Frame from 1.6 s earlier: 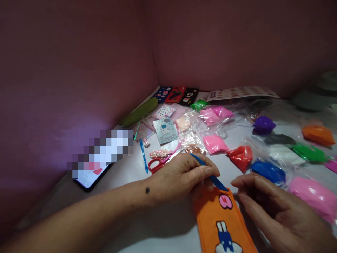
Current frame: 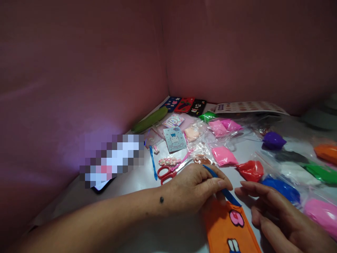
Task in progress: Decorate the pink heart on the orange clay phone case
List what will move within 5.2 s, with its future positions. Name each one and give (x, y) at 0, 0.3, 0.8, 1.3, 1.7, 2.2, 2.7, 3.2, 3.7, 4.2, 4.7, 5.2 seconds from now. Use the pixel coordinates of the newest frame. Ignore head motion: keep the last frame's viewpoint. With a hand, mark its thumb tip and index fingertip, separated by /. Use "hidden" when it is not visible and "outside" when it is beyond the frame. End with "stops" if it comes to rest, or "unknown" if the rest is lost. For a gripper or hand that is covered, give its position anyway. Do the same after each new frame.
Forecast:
blue plastic sculpting knife: (222, 186) (221, 185) (220, 185) (220, 185) (221, 182) (221, 183) (221, 183) (220, 183) (220, 182) (219, 182) (218, 179) (217, 175)
left hand: (229, 182)/(235, 201) (228, 181)/(234, 200) (228, 181)/(233, 201) (228, 181)/(234, 198) (228, 181)/(229, 205) (229, 182)/(232, 205) (228, 184)/(235, 200) (229, 183)/(236, 203) (230, 183)/(237, 203) (229, 182)/(234, 203) (227, 179)/(224, 201) (228, 180)/(230, 199)
right hand: (252, 211)/(244, 188) (252, 212)/(244, 189) (253, 212)/(245, 190) (249, 210)/(242, 189) (252, 206)/(242, 188) (251, 205)/(243, 188) (254, 209)/(244, 193) (253, 214)/(239, 209) (257, 219)/(237, 211) (259, 216)/(240, 211) (257, 216)/(237, 209) (258, 215)/(242, 206)

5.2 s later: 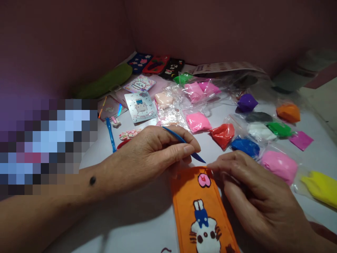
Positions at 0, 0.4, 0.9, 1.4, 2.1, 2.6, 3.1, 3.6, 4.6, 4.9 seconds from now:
blue plastic sculpting knife: (185, 144) (180, 135) (171, 134) (176, 189) (179, 180) (184, 182) (184, 182) (187, 190) (187, 184) (188, 186)
orange clay phone case: (201, 216) (202, 225) (213, 222) (232, 235) (240, 236) stops
left hand: (197, 147)/(197, 168) (196, 137)/(196, 153) (201, 137)/(195, 160) (189, 201)/(198, 208) (191, 188)/(195, 204) (195, 191)/(199, 207) (197, 189)/(199, 204) (200, 198)/(205, 217) (199, 196)/(202, 210) (202, 199)/(204, 214)
right hand: (224, 177)/(210, 171) (190, 227)/(203, 158) (212, 241)/(197, 175) (214, 247)/(206, 184) outside/(214, 199) (228, 243)/(208, 189) (224, 245)/(207, 189) (224, 237)/(197, 185) (223, 241)/(206, 190) (222, 241)/(207, 188)

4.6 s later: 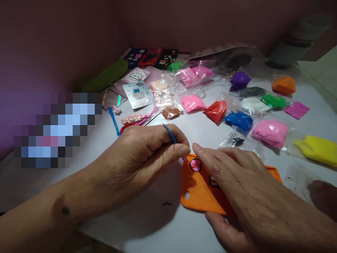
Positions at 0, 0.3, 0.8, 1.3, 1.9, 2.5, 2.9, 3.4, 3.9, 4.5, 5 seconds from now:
left hand: (186, 150)/(190, 161) (188, 150)/(190, 163) (187, 147)/(188, 161) (185, 142)/(185, 158) (186, 143)/(185, 161) (187, 147)/(185, 164) (186, 142)/(186, 157) (187, 145)/(187, 159) (186, 147)/(186, 162) (186, 149)/(187, 165) (187, 149)/(184, 167)
right hand: (215, 194)/(197, 153) (214, 194)/(196, 150) (217, 195)/(197, 152) (213, 194)/(196, 150) (214, 195)/(195, 151) (215, 195)/(196, 152) (215, 198)/(197, 152) (212, 194)/(196, 151) (209, 196)/(193, 159) (215, 195)/(191, 171) (223, 199)/(197, 169)

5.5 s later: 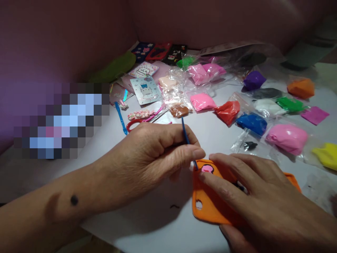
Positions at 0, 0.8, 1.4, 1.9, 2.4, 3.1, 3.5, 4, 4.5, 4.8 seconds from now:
blue plastic sculpting knife: (188, 143) (188, 143) (187, 143) (186, 145) (186, 144) (185, 145) (187, 151) (186, 149) (184, 147) (181, 145)
left hand: (200, 151)/(199, 169) (199, 152)/(196, 171) (201, 149)/(198, 168) (198, 153)/(195, 176) (199, 150)/(195, 171) (196, 152)/(194, 173) (200, 161)/(199, 182) (198, 155)/(194, 176) (198, 150)/(194, 171) (195, 148)/(181, 175)
right hand: (236, 208)/(201, 175) (234, 209)/(200, 173) (233, 207)/(199, 171) (235, 207)/(199, 172) (231, 205)/(201, 173) (236, 207)/(202, 175) (234, 205)/(202, 181) (231, 204)/(200, 183) (230, 203)/(199, 181) (231, 201)/(201, 181)

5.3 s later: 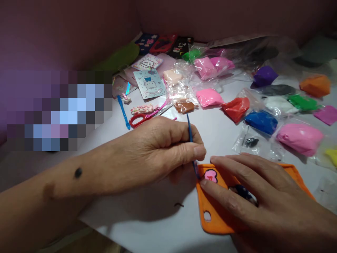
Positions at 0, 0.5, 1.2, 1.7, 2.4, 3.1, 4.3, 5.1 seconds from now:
blue plastic sculpting knife: (192, 145) (190, 144) (190, 143) (190, 143) (190, 143) (180, 141) (154, 181) (177, 166)
orange clay phone case: (252, 196) (252, 196) (252, 196) (252, 195) (251, 195) (253, 198) (252, 206) (246, 206)
left hand: (204, 151)/(199, 175) (205, 148)/(203, 170) (205, 147)/(202, 168) (206, 147)/(194, 172) (207, 147)/(194, 176) (197, 140)/(192, 165) (161, 186)/(173, 187) (191, 174)/(202, 175)
right hand: (233, 204)/(204, 183) (232, 202)/(203, 181) (243, 206)/(210, 177) (238, 206)/(208, 179) (238, 204)/(207, 177) (240, 208)/(210, 178) (232, 210)/(213, 165) (224, 213)/(214, 162)

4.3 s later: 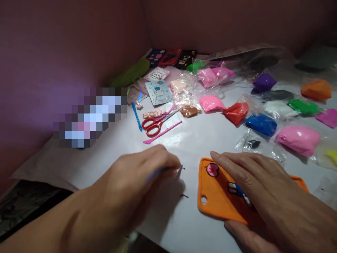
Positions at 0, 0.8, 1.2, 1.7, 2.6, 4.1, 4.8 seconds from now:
blue plastic sculpting knife: (163, 170) (182, 157) (181, 156) (180, 158) (182, 163) (179, 162) (181, 159)
orange clay phone case: (247, 195) (243, 196) (241, 195) (240, 194) (239, 194) (236, 198) (238, 210)
left hand: (169, 173)/(178, 176) (193, 163)/(202, 164) (194, 166)/(203, 167) (193, 165)/(202, 167) (193, 169)/(202, 170) (189, 171)/(201, 173) (193, 167)/(204, 170)
right hand: (231, 201)/(213, 160) (224, 205)/(214, 157) (224, 204)/(214, 156) (221, 202)/(211, 154) (219, 203)/(212, 153) (218, 212)/(208, 161) (225, 219)/(213, 164)

